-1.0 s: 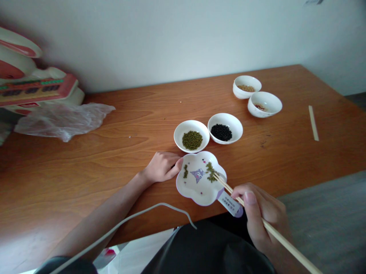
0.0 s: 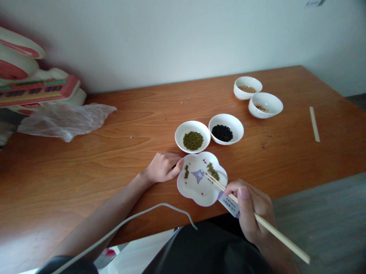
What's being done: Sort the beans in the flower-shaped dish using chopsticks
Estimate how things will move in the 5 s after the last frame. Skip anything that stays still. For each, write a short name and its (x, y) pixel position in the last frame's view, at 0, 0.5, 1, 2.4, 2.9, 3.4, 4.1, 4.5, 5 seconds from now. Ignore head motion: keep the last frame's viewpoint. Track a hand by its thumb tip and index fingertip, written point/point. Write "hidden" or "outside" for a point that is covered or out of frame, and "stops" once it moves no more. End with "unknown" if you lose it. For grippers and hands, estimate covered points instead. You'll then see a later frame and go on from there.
pair of wooden chopsticks: (257, 218) (266, 215) (274, 206) (263, 216) (263, 216) (241, 195) (253, 200) (262, 198) (269, 211)
right hand: (239, 191)/(227, 197) (272, 200)/(234, 196) (276, 181)/(235, 179) (246, 190)/(231, 196) (251, 190)/(229, 195) (230, 173)/(217, 181) (249, 179)/(223, 185) (287, 192)/(232, 173) (262, 188)/(234, 191)

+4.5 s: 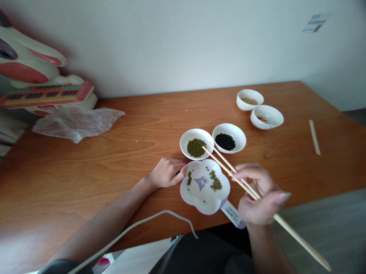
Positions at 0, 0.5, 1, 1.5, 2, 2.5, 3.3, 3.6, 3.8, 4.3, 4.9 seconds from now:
pair of wooden chopsticks: (267, 208) (273, 222) (259, 212) (261, 212) (283, 211) (283, 214) (259, 200) (270, 207) (278, 216) (276, 215) (265, 215)
right hand: (291, 203)/(237, 182) (266, 198)/(237, 200) (250, 191)/(231, 197) (254, 191)/(232, 196) (320, 211)/(251, 188) (276, 188)/(241, 190) (250, 180)/(231, 188) (268, 187)/(237, 192) (325, 234)/(256, 203) (298, 209)/(242, 189) (254, 192)/(234, 199)

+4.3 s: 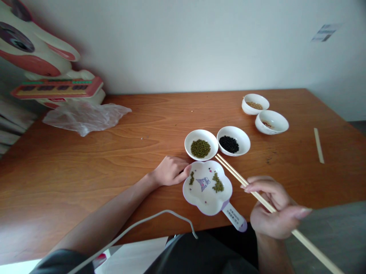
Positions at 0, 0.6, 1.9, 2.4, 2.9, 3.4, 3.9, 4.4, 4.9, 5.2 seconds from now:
pair of wooden chopsticks: (280, 218) (269, 219) (281, 228) (284, 219) (272, 220) (265, 213) (274, 220) (271, 207) (277, 217) (267, 211)
right hand: (304, 214)/(247, 192) (258, 195)/(237, 202) (286, 211)/(243, 204) (314, 217)/(249, 189) (264, 197)/(238, 203) (257, 191)/(236, 198) (269, 198)/(239, 199) (288, 199)/(238, 184) (272, 192)/(242, 197) (260, 188)/(238, 196)

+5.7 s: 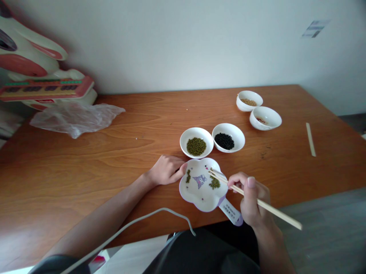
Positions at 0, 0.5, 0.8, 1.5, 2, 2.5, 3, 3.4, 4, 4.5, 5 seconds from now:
pair of wooden chopsticks: (256, 200) (257, 200) (260, 203) (254, 199) (259, 203) (254, 199) (254, 198) (258, 200) (251, 199) (248, 200) (254, 203)
right hand: (249, 180)/(229, 189) (250, 180)/(230, 189) (255, 182)/(231, 191) (252, 181)/(228, 191) (256, 183)/(230, 191) (251, 180)/(228, 189) (249, 178)/(228, 188) (256, 180)/(230, 189) (251, 183)/(226, 191) (244, 182)/(224, 191) (251, 185)/(227, 193)

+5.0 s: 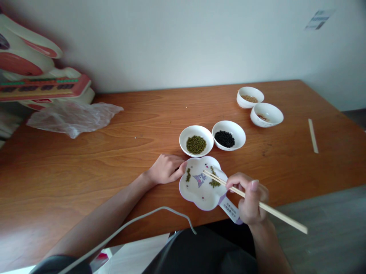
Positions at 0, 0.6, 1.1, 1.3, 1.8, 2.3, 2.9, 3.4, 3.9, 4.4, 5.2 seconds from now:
pair of wooden chopsticks: (256, 202) (269, 206) (267, 207) (261, 202) (258, 201) (258, 199) (258, 201) (257, 200) stops
right hand: (252, 184)/(228, 191) (282, 190)/(235, 179) (261, 183)/(235, 190) (255, 180)/(232, 186) (251, 180)/(232, 187) (248, 178)/(231, 186) (250, 180)/(231, 188) stops

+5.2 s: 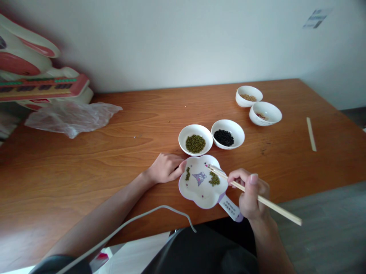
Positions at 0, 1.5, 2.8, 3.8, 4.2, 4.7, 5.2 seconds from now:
pair of wooden chopsticks: (254, 196) (256, 194) (253, 195) (253, 193) (252, 194) (255, 194) (281, 211)
right hand: (250, 177)/(229, 185) (251, 175)/(228, 185) (242, 174)/(227, 184) (248, 173)/(227, 185) (247, 172)/(226, 185) (252, 173)/(228, 184) (305, 201)/(243, 186)

